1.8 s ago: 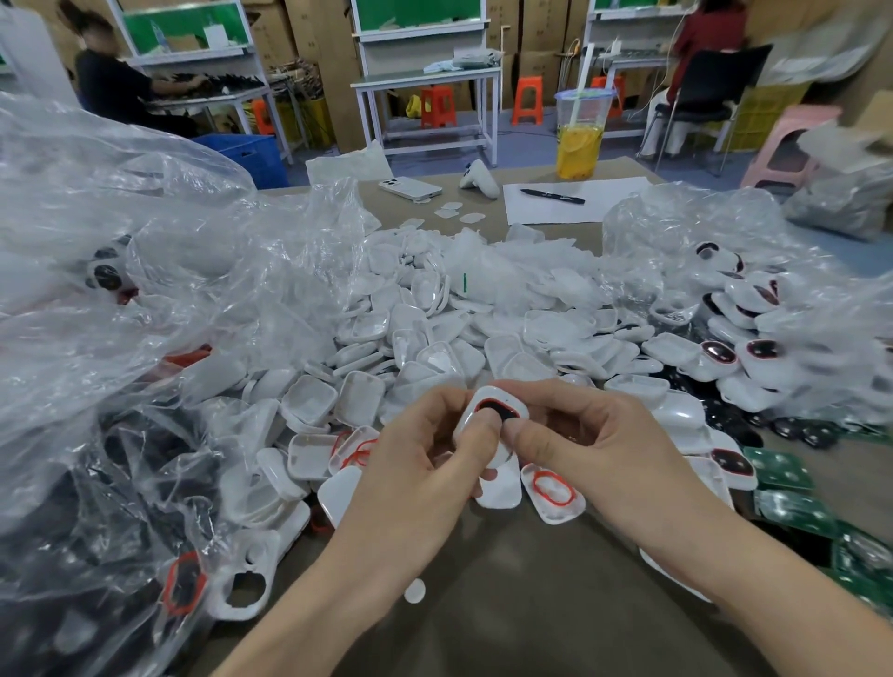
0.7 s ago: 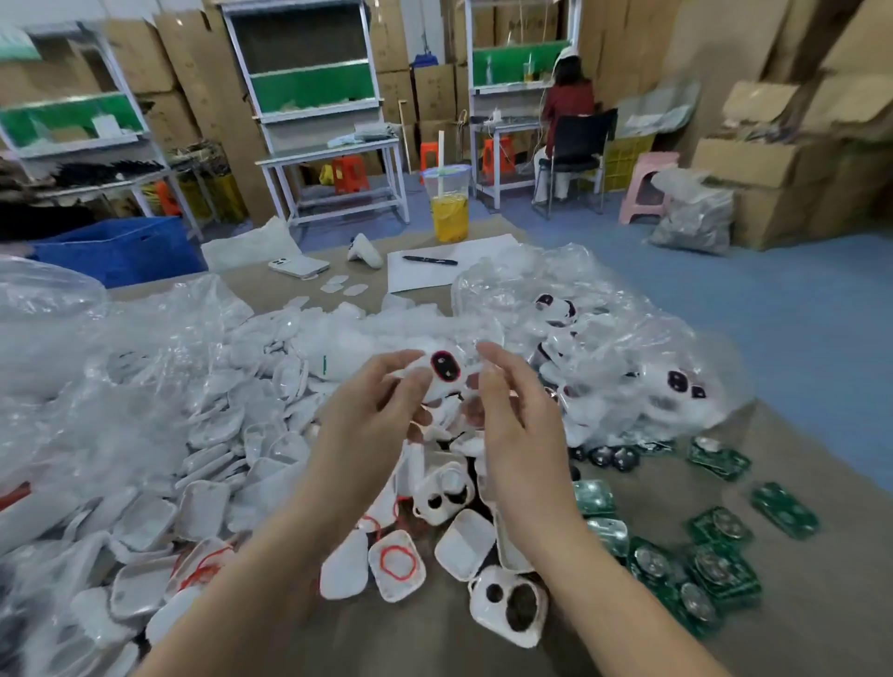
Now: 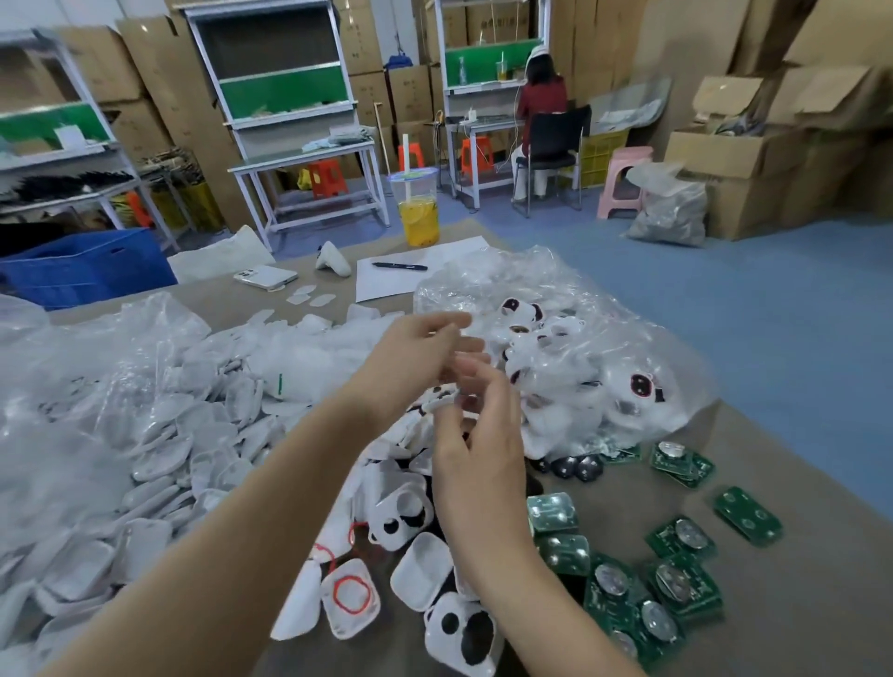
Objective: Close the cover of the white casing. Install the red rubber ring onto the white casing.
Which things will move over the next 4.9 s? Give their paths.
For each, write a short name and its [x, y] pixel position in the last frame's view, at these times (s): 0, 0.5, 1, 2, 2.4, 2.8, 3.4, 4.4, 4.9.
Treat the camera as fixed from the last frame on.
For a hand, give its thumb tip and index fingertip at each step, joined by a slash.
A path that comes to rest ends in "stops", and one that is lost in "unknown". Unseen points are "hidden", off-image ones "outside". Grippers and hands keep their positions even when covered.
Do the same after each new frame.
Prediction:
white casing with red-rimmed black insert: [455, 389] [496, 388] stops
white casing with two holes: hidden hidden hidden hidden [332, 460] [414, 422] [409, 425] [317, 507] [323, 526]
left hand: [453, 331]/[471, 323] [277, 548]/[290, 499] [265, 539]/[279, 505] [365, 567]/[387, 537] [320, 547]/[345, 502] [296, 553]/[325, 516] [344, 569]/[359, 559] [276, 512]/[278, 493] [270, 499]/[283, 482]
right hand: [446, 398]/[441, 360] [333, 516]/[322, 496] [383, 462]/[358, 431] [425, 425]/[399, 406] [309, 465]/[310, 429] [400, 410]/[375, 405] [400, 416]/[385, 391] [284, 506]/[278, 486] [298, 482]/[284, 500]

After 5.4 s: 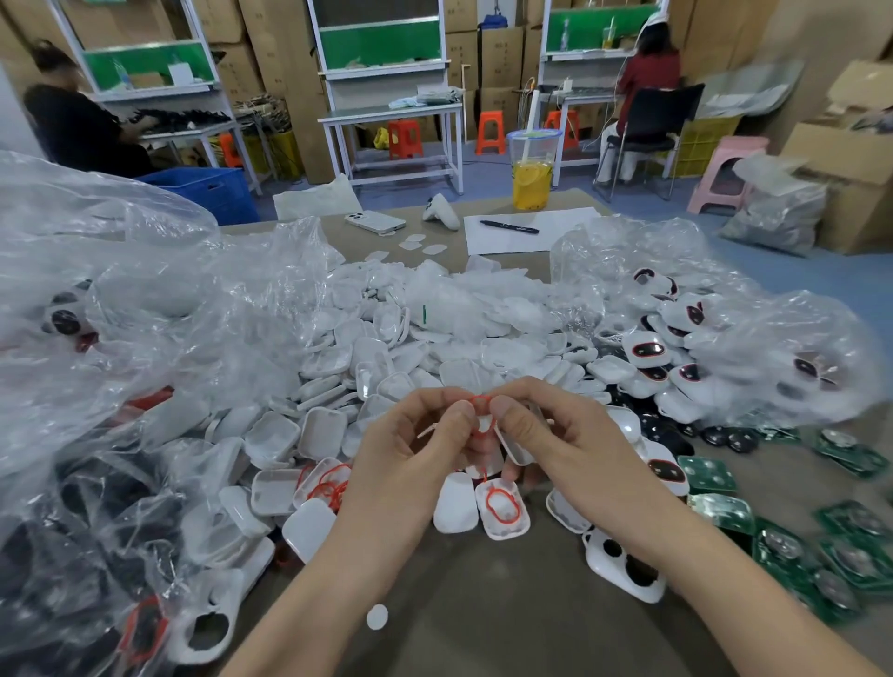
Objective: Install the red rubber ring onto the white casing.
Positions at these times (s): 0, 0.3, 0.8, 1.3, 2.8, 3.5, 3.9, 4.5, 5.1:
white casing with two holes: [516, 436] [527, 427] [524, 431] [525, 432] [504, 418] [486, 424] [487, 429] [485, 430] [480, 426]
left hand: [466, 404]/[480, 407] [461, 402]/[476, 404] [459, 406]/[473, 409] [468, 405]/[475, 408] [491, 415]/[496, 375] [481, 416]/[493, 381] [476, 426]/[493, 386] [482, 423]/[488, 372] [466, 402]/[467, 378]
right hand: [495, 397]/[475, 406] [482, 420]/[474, 411] [471, 437]/[475, 419] [484, 410]/[482, 417] [505, 392]/[466, 389] [497, 413]/[471, 391] [494, 420]/[469, 397] [492, 417]/[460, 397] [488, 409]/[462, 391]

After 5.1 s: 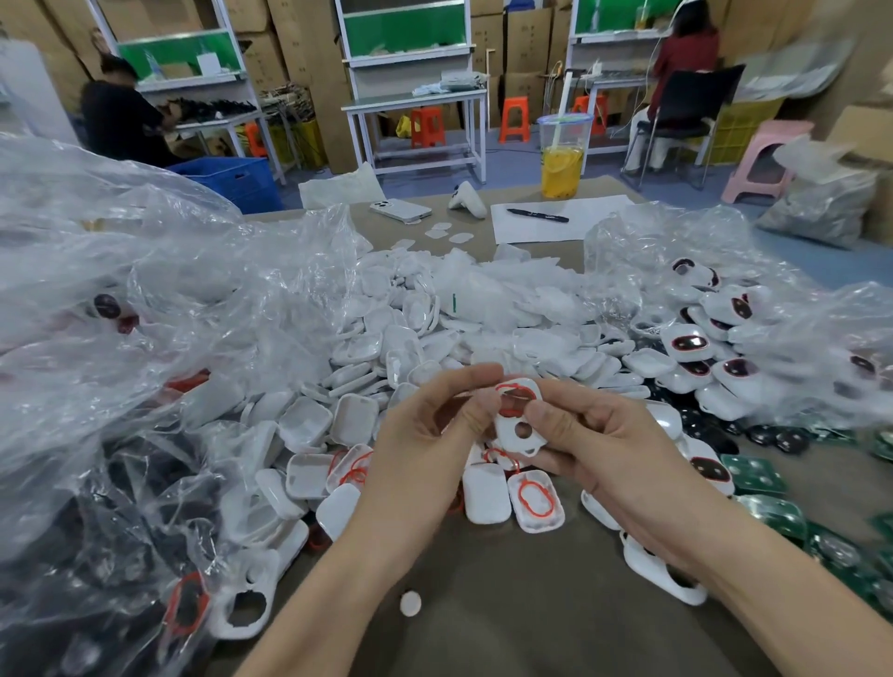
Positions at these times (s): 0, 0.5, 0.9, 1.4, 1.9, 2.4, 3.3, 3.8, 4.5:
white casing with two holes: [516, 416] [521, 396] [511, 402] [509, 402] [508, 406] stops
left hand: [503, 392]/[503, 367] [482, 385]/[486, 389] [489, 398]/[489, 390] [488, 395]/[484, 391] [490, 398]/[488, 403] [493, 401]/[490, 394] [497, 391]/[500, 385] [491, 384]/[504, 373] [495, 391]/[506, 382]
right hand: [526, 399]/[498, 380] [539, 390]/[512, 363] [518, 404]/[501, 366] [512, 404]/[486, 381] [512, 405]/[482, 388] [512, 409]/[486, 388] [509, 401]/[486, 378] [524, 397]/[491, 374] [522, 400]/[493, 374]

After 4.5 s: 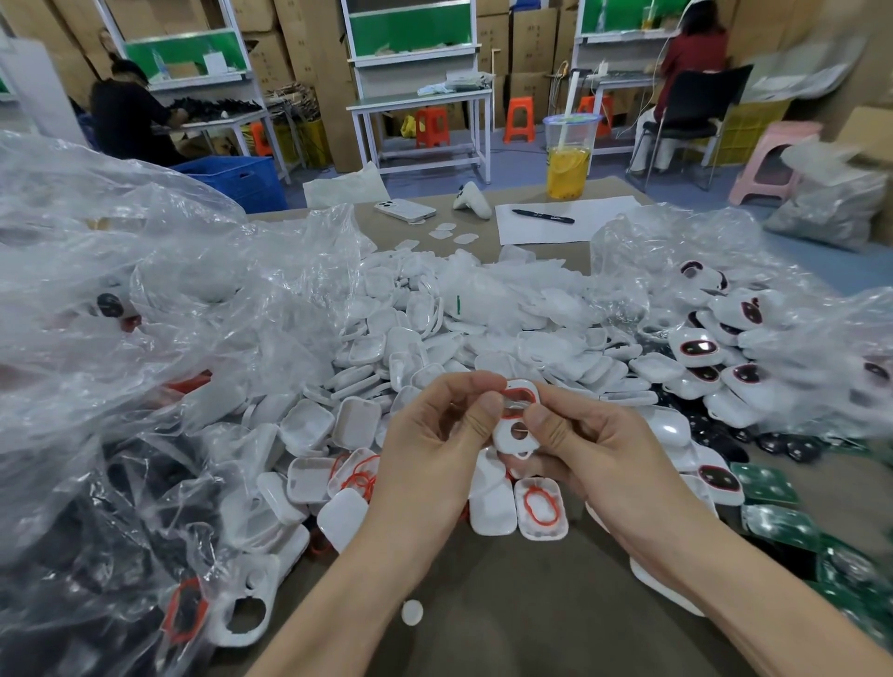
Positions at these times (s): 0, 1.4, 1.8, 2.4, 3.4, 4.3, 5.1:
white casing with two holes: [516, 417] [518, 412] [520, 413] [526, 412] [524, 418] [696, 319] [743, 329]
red rubber ring: [516, 401] [525, 404] [525, 406] [524, 392] [528, 400] [708, 309] [743, 317]
left hand: [501, 396]/[512, 387] [519, 392]/[518, 363] [521, 395]/[522, 372] [511, 396]/[529, 357] [513, 395]/[519, 380] [679, 600]/[685, 551] [750, 559]/[717, 542]
right hand: [528, 405]/[499, 379] [520, 413]/[496, 386] [514, 418]/[491, 386] [543, 393]/[511, 374] [530, 400]/[504, 385] [716, 294]/[700, 279] [761, 297]/[706, 289]

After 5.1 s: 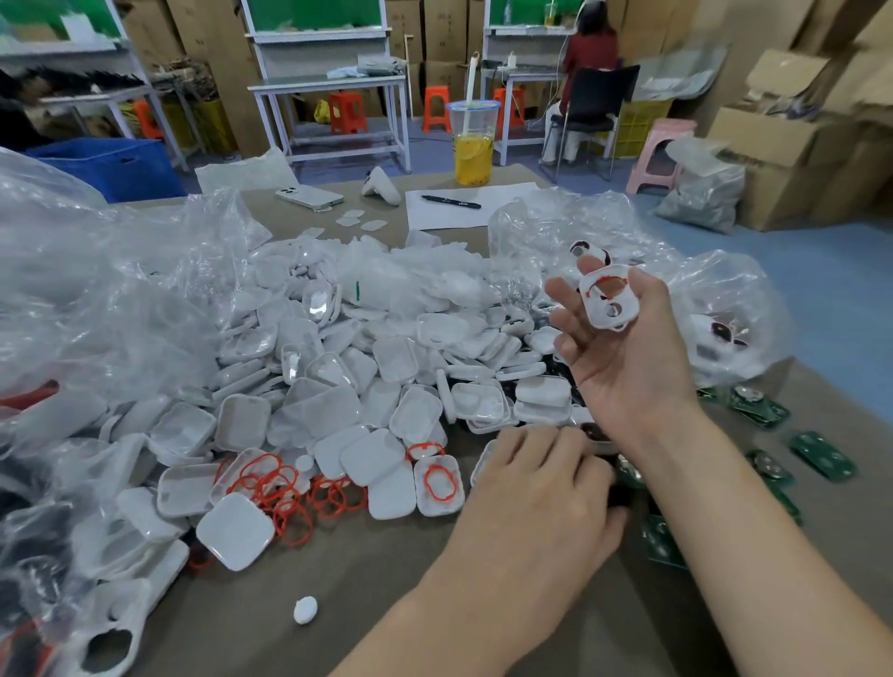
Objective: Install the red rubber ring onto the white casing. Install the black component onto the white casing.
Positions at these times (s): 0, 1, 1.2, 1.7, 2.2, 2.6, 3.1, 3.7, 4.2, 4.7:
white casing with two holes: [608, 297] [462, 366] [464, 362] [433, 380] [406, 376] [400, 381] [426, 391] [567, 301] [590, 294] [599, 293]
red rubber ring: [607, 286] [455, 356] [457, 351] [429, 363] hidden hidden hidden hidden hidden hidden
black oval component: hidden [422, 381] [419, 384] [408, 369] [411, 368] [402, 371] [423, 380] [569, 285] [598, 280] [608, 281]
left hand: [617, 503]/[593, 492] [414, 394]/[424, 390] [412, 394]/[426, 395] [405, 368]/[395, 371] [406, 368]/[395, 378] [397, 366]/[387, 348] [402, 383]/[420, 358] [381, 398]/[400, 374] [497, 484]/[501, 455] [425, 443]/[424, 439]
right hand: [620, 267]/[576, 262] [441, 369]/[430, 342] [445, 366]/[431, 338] [424, 380]/[406, 349] [422, 388]/[390, 346] [419, 395]/[385, 358] [417, 383]/[409, 368] [564, 281]/[583, 268] [587, 268]/[616, 260] [601, 266]/[626, 263]

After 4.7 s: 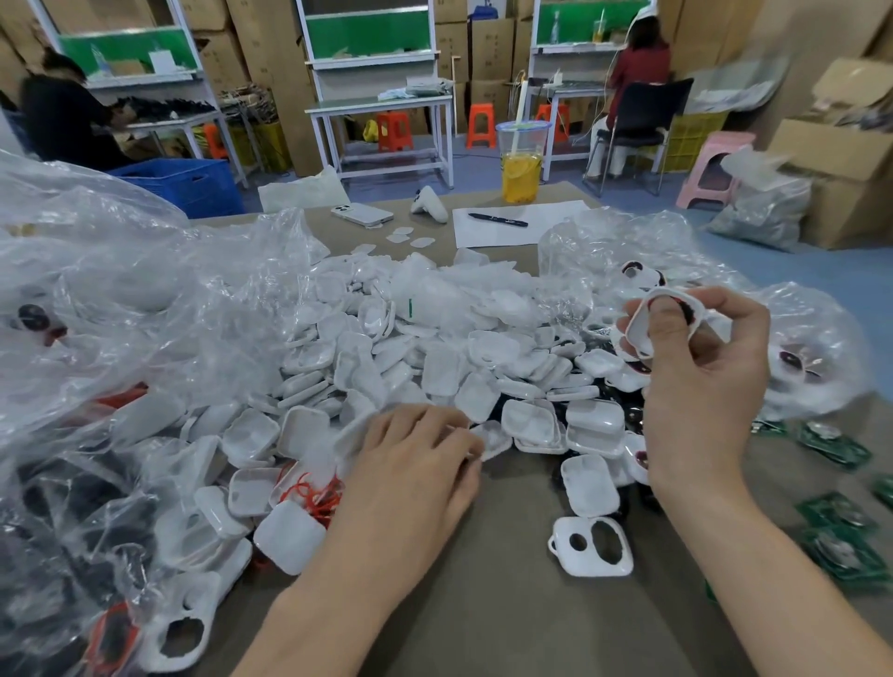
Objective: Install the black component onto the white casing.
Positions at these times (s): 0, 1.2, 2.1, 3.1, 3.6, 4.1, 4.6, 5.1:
white casing with two holes: [663, 322] [563, 365] [501, 392] [479, 400] [479, 403] [469, 413] [468, 434] [481, 510]
red rubber ring: hidden hidden hidden hidden hidden [478, 408] [478, 430] hidden
black oval component: [673, 310] [566, 352] [514, 378] [491, 387] [490, 391] [481, 408] [479, 432] [491, 510]
left hand: [476, 463]/[475, 459] [439, 444]/[438, 432] [460, 397]/[472, 384] [476, 407]/[467, 372] [472, 407]/[471, 381] [458, 407]/[462, 389] [453, 432]/[465, 415] [476, 493]/[483, 484]
right hand: [665, 294]/[694, 293] [554, 342]/[562, 339] [516, 377]/[525, 371] [485, 386]/[508, 391] [484, 389]/[512, 394] [477, 394]/[496, 405] [473, 424]/[474, 404] [475, 489]/[495, 486]

